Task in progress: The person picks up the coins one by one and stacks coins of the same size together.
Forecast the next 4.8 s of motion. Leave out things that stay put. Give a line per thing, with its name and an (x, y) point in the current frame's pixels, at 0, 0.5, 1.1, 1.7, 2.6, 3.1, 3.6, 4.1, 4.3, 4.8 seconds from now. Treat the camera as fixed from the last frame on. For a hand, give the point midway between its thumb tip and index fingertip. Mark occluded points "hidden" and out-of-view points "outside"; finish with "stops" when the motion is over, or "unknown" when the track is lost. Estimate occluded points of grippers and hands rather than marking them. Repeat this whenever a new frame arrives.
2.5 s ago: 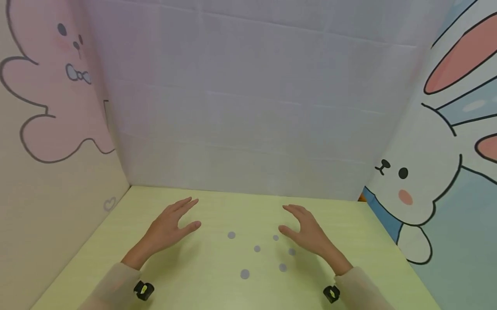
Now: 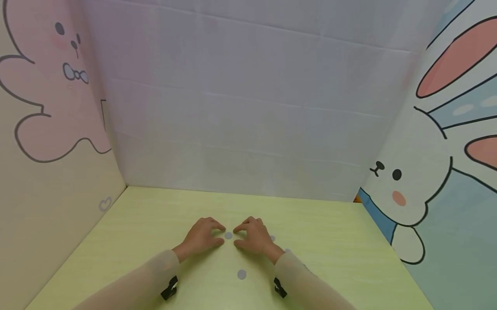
large silver coin: (228, 235) (229, 237) (227, 241) (226, 245) (217, 250) (211, 256) (204, 260) (199, 264) stops
left hand: (223, 236) (224, 238) (224, 240) (223, 243) (214, 249) (208, 255) (202, 260) (197, 265) stops
right hand: (233, 237) (231, 238) (228, 240) (226, 243) (218, 248) (212, 254) (206, 260) (200, 264) stops

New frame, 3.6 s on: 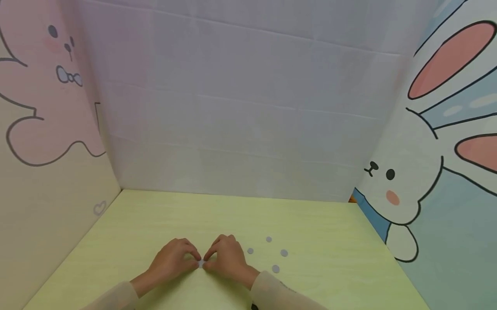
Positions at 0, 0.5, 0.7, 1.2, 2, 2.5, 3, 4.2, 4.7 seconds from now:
right hand: (203, 263) (197, 267) (196, 268) (196, 268) (218, 259) (236, 267) (239, 275) stops

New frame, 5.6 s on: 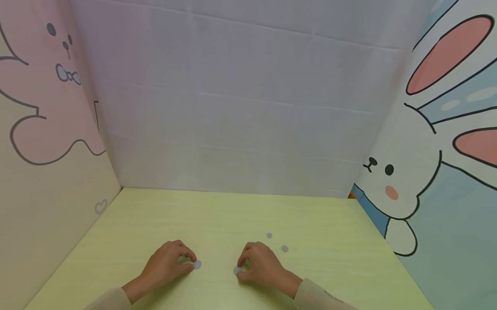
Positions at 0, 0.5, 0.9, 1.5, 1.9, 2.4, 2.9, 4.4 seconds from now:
large silver coin: (238, 270) (227, 271) (219, 269) (212, 265) (208, 265) (202, 264) (198, 265) (198, 263)
right hand: (236, 272) (228, 271) (220, 269) (211, 264) (207, 264) (202, 264) (199, 264) (198, 262)

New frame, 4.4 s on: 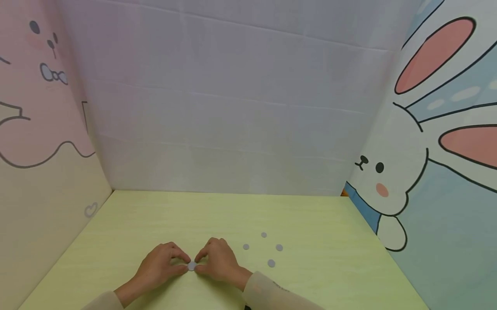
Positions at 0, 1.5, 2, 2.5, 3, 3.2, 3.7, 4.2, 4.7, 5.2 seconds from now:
right hand: (193, 266) (193, 269) (193, 269) (196, 268) (202, 266) (205, 263) (231, 249) (247, 247) stops

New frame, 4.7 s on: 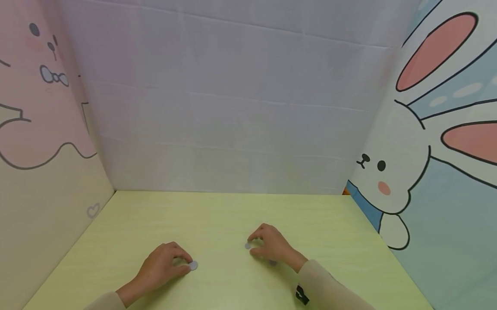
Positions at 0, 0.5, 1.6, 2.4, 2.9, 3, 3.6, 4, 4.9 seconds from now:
small silver coin: (248, 245) (248, 246) (242, 258) (233, 268) (231, 265) stops
left hand: (190, 267) (191, 268) (191, 269) (190, 269) (190, 269) (190, 269) (191, 264) (205, 262) (224, 265)
right hand: (248, 246) (247, 247) (241, 258) (231, 267) (230, 265) stops

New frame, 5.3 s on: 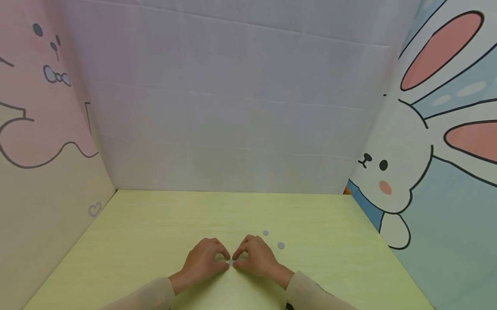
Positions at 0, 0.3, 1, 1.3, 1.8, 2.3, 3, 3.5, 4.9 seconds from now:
right hand: (231, 262) (231, 262) (232, 257) (232, 257) (241, 252) (263, 247) (273, 257) (273, 256) (268, 257)

